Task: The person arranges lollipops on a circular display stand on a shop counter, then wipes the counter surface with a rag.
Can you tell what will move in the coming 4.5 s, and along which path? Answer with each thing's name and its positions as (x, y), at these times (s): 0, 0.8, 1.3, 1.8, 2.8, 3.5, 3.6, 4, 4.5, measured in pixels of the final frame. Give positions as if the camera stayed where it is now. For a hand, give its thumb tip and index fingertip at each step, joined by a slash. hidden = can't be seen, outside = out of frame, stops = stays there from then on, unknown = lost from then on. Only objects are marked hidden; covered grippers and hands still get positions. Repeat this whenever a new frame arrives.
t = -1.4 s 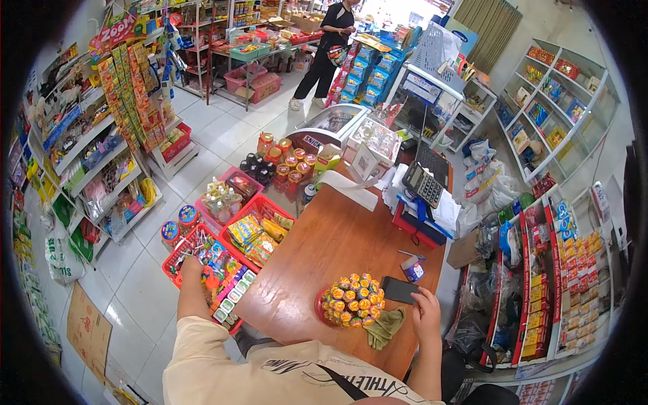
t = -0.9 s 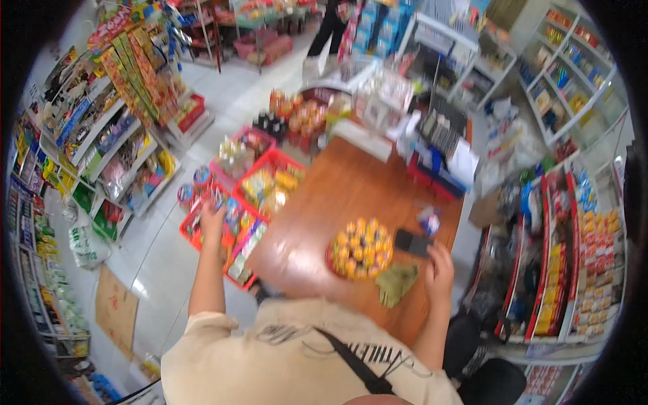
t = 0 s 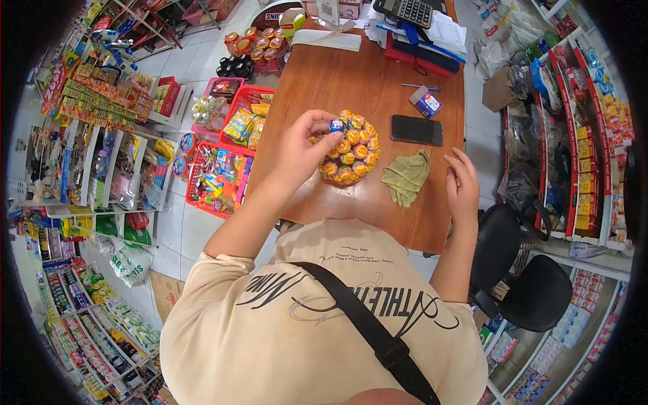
blue-wrapped lollipop: (336, 126) (189, 128) hidden hidden hidden hidden hidden hidden hidden
yellow-green wrapped lollipop: hidden (445, 148) (430, 126) (414, 105) (419, 112) (414, 129) (428, 138) (429, 134) (360, 123)
left hand: (339, 137)/(333, 119) (193, 134)/(189, 132) (204, 176)/(206, 181) (218, 146)/(217, 147) (201, 156)/(203, 158) (225, 161)/(231, 163) (215, 161)/(221, 163) (258, 156)/(249, 154) (268, 162)/(251, 154)
right hand: (451, 173)/(447, 158) (440, 149)/(438, 134) (425, 123)/(425, 111) (413, 103)/(413, 95) (416, 110)/(419, 103) (408, 140)/(412, 122) (422, 149)/(428, 131) (421, 148)/(427, 128) (354, 137)/(352, 117)

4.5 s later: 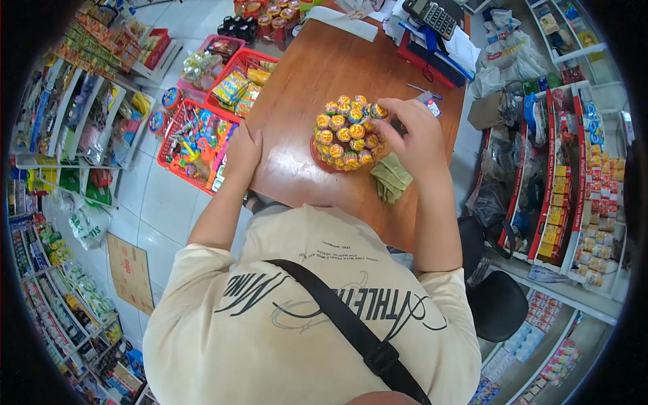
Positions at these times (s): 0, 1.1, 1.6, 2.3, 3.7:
round lollipop display stand with red base: (347, 135) (347, 135) (347, 135) (350, 132) (332, 22)
olive green rag: (391, 177) (391, 177) (395, 172) (400, 161) (412, 199)
yellow-green wrapped lollipop: (379, 111) (365, 117) (372, 118) hidden hidden
left hand: (259, 131)/(242, 120) (295, 126)/(284, 100) (302, 145)/(294, 118) (334, 169)/(323, 126) (312, 156)/(309, 124)
right hand: (378, 124)/(382, 104) (377, 127)/(374, 108) (391, 183)/(400, 162) (375, 176)/(385, 159) (399, 210)/(403, 197)

